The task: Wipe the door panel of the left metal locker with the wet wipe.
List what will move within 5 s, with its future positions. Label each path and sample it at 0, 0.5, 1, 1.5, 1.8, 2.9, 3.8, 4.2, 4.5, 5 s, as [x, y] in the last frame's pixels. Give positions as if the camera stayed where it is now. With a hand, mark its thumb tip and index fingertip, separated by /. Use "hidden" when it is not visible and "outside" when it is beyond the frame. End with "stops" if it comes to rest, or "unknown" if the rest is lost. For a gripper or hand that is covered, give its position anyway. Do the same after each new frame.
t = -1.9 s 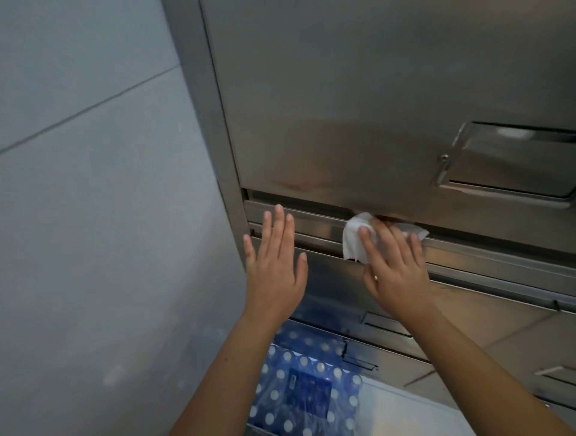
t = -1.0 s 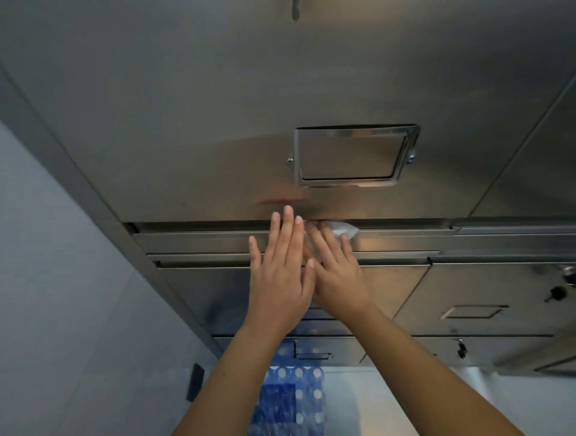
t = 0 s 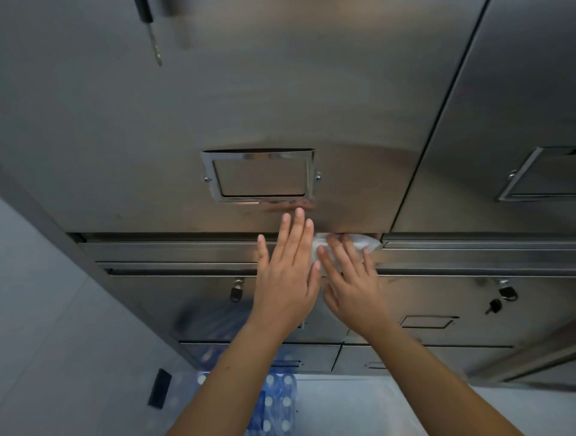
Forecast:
white wet wipe: [340, 247] [379, 250] [427, 253] [431, 252] [414, 247] [487, 253] [490, 254] [539, 253] outside outside
left hand: [313, 257]/[304, 217] [366, 263]/[361, 222] [386, 265]/[380, 223] [394, 265]/[390, 224] [395, 263]/[391, 223] [456, 266]/[450, 224] [453, 272]/[447, 230] [513, 273]/[510, 228] [569, 268]/[567, 224] outside
right hand: [330, 278]/[323, 243] [368, 283]/[375, 243] [415, 275]/[425, 240] [414, 272]/[426, 236] [387, 266]/[394, 235] [461, 271]/[473, 238] [472, 274]/[484, 238] [524, 273]/[535, 239] [562, 272]/[573, 238] outside

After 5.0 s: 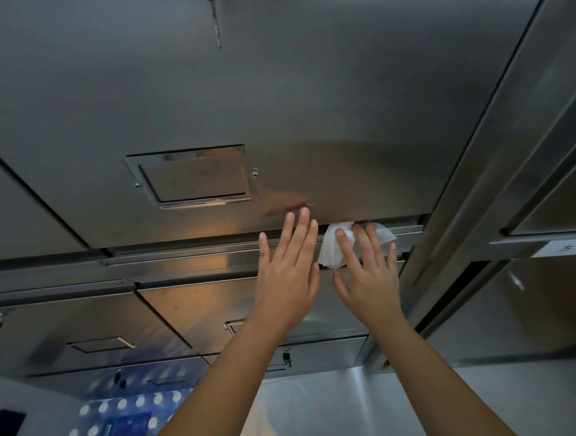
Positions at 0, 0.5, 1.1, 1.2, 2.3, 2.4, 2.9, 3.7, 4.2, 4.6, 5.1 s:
white wet wipe: [348, 243] [400, 237] [376, 240] [387, 238] [377, 239] [377, 240] [346, 245] [226, 315] [190, 355] [170, 369] [145, 361]
left hand: [311, 261]/[308, 219] [336, 261]/[329, 220] [334, 260]/[329, 219] [334, 261]/[329, 219] [318, 268]/[311, 225] [315, 269]/[308, 226] [284, 280]/[274, 235] [147, 333]/[137, 289] [123, 367]/[125, 314] [128, 393]/[124, 334] [148, 368]/[157, 331]
right hand: [338, 263]/[343, 228] [388, 255]/[396, 222] [367, 260]/[372, 226] [375, 258]/[383, 225] [365, 252]/[373, 225] [370, 247]/[374, 224] [353, 250]/[350, 235] [232, 320]/[235, 303] [202, 353]/[208, 336] [182, 369]/[184, 346] [143, 369]/[138, 344]

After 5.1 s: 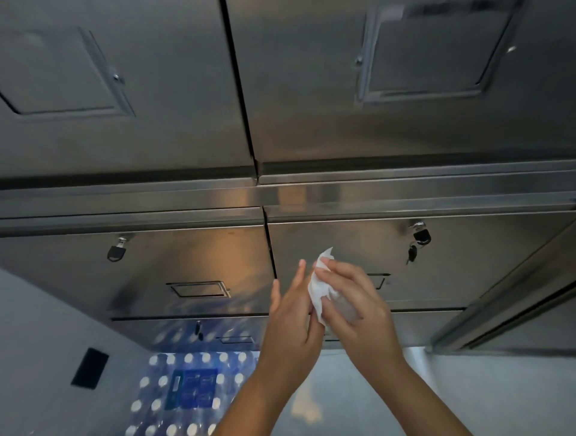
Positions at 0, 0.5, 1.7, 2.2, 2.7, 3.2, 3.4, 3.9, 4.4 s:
white wet wipe: [323, 286] [309, 314] [297, 319] [296, 315] [294, 313] [292, 313] [307, 316] [316, 315] [337, 316]
left hand: [323, 295]/[330, 256] [299, 316]/[305, 298] [282, 325]/[283, 305] [280, 324]/[282, 306] [278, 324]/[275, 309] [278, 327]/[275, 307] [276, 328]/[275, 306] [296, 328]/[297, 308] [322, 327]/[322, 309]
right hand: [322, 295]/[312, 267] [303, 319]/[297, 310] [297, 317]/[297, 312] [293, 324]/[289, 310] [290, 324]/[286, 310] [283, 326]/[283, 309] [307, 328]/[303, 311] [311, 328]/[313, 310] [328, 328]/[333, 309]

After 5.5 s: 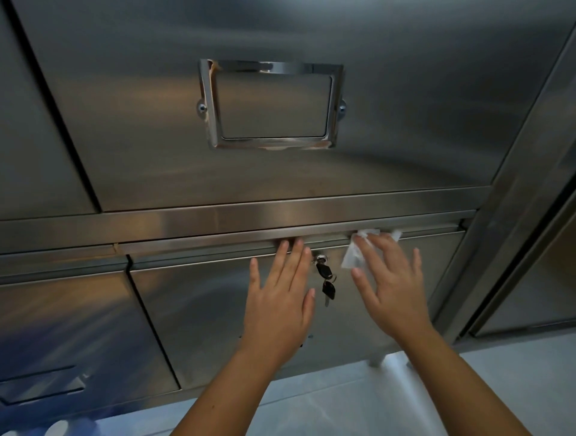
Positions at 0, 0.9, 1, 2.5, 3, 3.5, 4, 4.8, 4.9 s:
white wet wipe: [365, 248] [407, 242] [431, 240] [367, 249] [322, 247] [239, 259] [163, 268] [89, 277] [59, 280]
left hand: [310, 283]/[303, 246] [312, 279]/[301, 248] [312, 280]/[302, 248] [307, 290]/[305, 251] [221, 298]/[220, 253] [154, 307]/[150, 257] [78, 323]/[69, 269] outside outside
right hand: [356, 260]/[358, 236] [393, 254]/[401, 230] [415, 253]/[424, 229] [347, 258]/[357, 238] [291, 271]/[309, 245] [211, 286]/[235, 252] [130, 306]/[162, 262] [55, 320]/[86, 267] [26, 326]/[57, 270]

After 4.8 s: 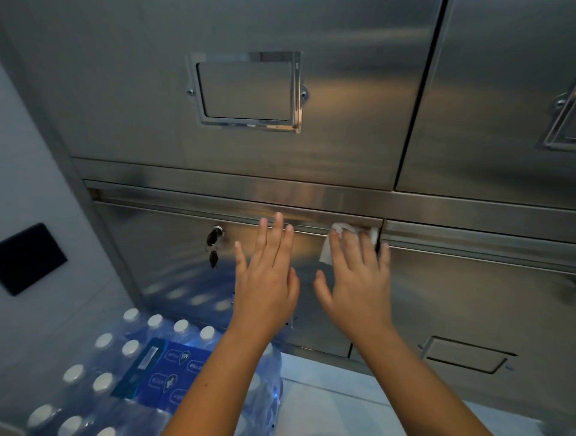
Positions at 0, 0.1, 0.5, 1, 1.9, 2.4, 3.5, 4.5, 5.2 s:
white wet wipe: [346, 241] [326, 237] [344, 239] [345, 241] [334, 239] [275, 228] [150, 209] [112, 201] [135, 210]
left hand: [288, 267]/[285, 225] [284, 265]/[282, 222] [266, 259]/[267, 221] [278, 259]/[280, 217] [272, 254]/[273, 211] [209, 242]/[210, 205] [111, 232]/[105, 212] [77, 235]/[66, 213] [99, 238]/[89, 212]
right hand: [323, 267]/[340, 232] [304, 265]/[321, 229] [325, 264]/[341, 232] [332, 263]/[343, 232] [316, 267]/[334, 235] [255, 259]/[276, 229] [126, 245]/[158, 220] [110, 246]/[117, 206] [129, 244]/[140, 207]

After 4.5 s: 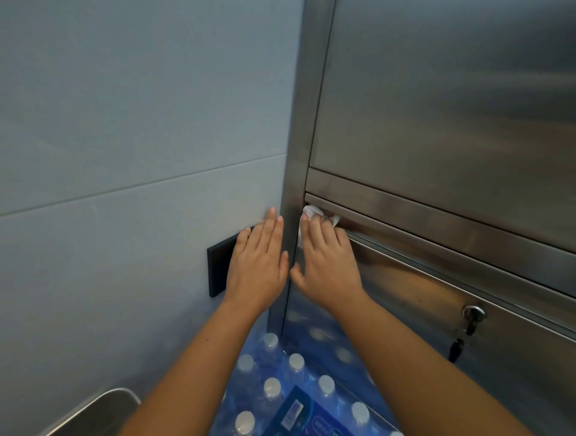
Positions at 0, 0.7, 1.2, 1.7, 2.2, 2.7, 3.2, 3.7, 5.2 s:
white wet wipe: [316, 220] [347, 240] [437, 284] [567, 341] outside outside outside outside outside
left hand: [281, 249]/[271, 220] [311, 264]/[302, 229] [402, 287]/[392, 242] [537, 350]/[527, 291] outside outside outside outside outside
right hand: [299, 269]/[316, 226] [332, 279]/[351, 238] [415, 307]/[438, 278] [544, 365]/[550, 323] outside outside outside outside outside

